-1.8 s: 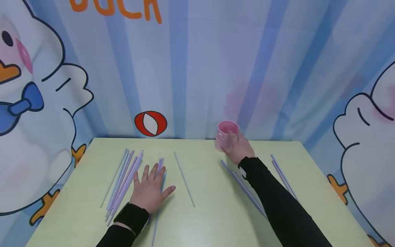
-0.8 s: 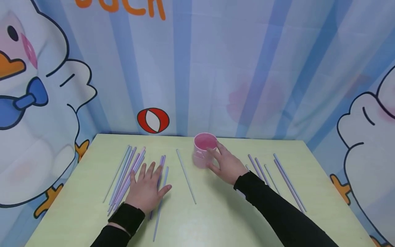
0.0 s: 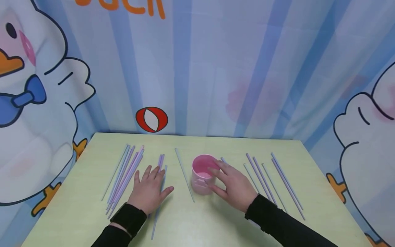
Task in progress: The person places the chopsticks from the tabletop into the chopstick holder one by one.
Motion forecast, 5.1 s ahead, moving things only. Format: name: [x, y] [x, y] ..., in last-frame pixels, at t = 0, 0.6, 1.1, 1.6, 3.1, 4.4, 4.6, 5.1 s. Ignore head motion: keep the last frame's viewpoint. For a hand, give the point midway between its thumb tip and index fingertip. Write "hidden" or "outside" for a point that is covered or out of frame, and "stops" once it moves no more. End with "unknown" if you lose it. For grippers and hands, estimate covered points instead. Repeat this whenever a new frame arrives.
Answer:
light blue chopstick: [159, 202] [159, 202] [159, 202] [161, 201] [158, 132] [188, 151] [191, 155] [192, 159]
left hand: [170, 175] [168, 175] [167, 170] [167, 167] [152, 116] [186, 138] [188, 142] [189, 147]
right hand: [207, 173] [200, 164] stops

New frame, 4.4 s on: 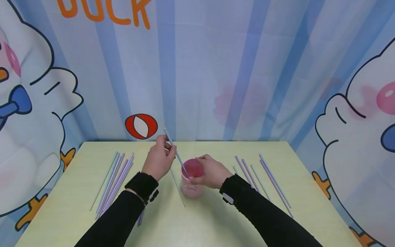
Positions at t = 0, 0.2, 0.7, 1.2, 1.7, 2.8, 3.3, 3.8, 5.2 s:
light blue chopstick: [177, 155] [180, 159] [182, 163] [184, 160] stops
pale green chopstick: [176, 181] [176, 181] [176, 181] [176, 181] [175, 180] [168, 184] [165, 182] [150, 170] [156, 136]
left hand: [175, 142] [177, 146] [178, 151] [173, 155] [171, 164] [170, 164] [166, 163] [150, 154] [155, 128]

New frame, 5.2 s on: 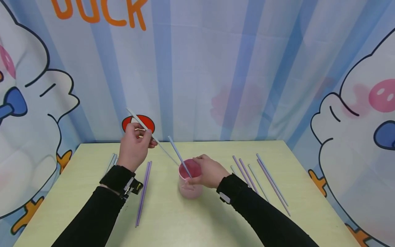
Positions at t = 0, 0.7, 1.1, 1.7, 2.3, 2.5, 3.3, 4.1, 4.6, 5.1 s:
pale green chopstick: [153, 137] [168, 147] [173, 153] [178, 157] [180, 161] stops
purple chopstick: [143, 194] [143, 194] [143, 194] [143, 194] [143, 194] [143, 194] [143, 194] [142, 195] [138, 195] [134, 193]
left hand: [151, 128] [166, 136] [171, 142] [176, 149] [178, 153] [175, 155] [148, 173] [146, 176] [144, 174] [140, 171]

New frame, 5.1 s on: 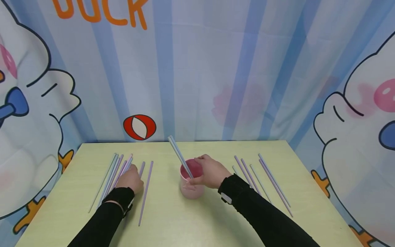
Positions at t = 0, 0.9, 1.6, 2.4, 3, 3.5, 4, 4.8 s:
purple chopstick: [135, 193] [131, 160] [142, 137] [164, 141] [173, 153] [177, 157] [180, 161] [182, 161]
left hand: [141, 171] [130, 144] [141, 126] [161, 130] [170, 141] [174, 149] [178, 153] [165, 162]

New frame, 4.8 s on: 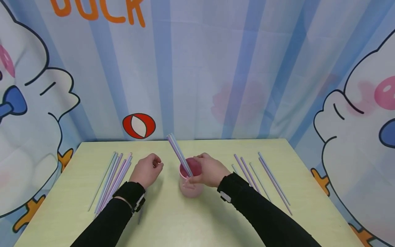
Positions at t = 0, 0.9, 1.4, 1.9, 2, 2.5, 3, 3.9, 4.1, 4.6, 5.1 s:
purple chopstick: [145, 192] [145, 192] [141, 192] [143, 191] [142, 190] [138, 171] [138, 147] [158, 138] [162, 141] [171, 151] [176, 156]
left hand: [164, 160] [150, 166] [150, 167] [148, 166] [148, 165] [136, 148] [134, 130] [153, 124] [157, 127] [167, 136] [172, 144]

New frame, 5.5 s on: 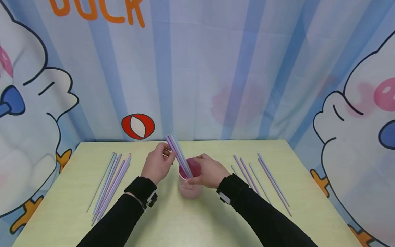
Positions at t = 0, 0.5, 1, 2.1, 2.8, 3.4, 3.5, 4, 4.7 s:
purple chopstick: [112, 195] [112, 195] hidden [112, 195] [116, 197] [122, 196] [123, 193] [136, 171] [145, 140]
left hand: [175, 149] [174, 152] [153, 160] [128, 173] [135, 176] [136, 165] [136, 161] [137, 146] [138, 123]

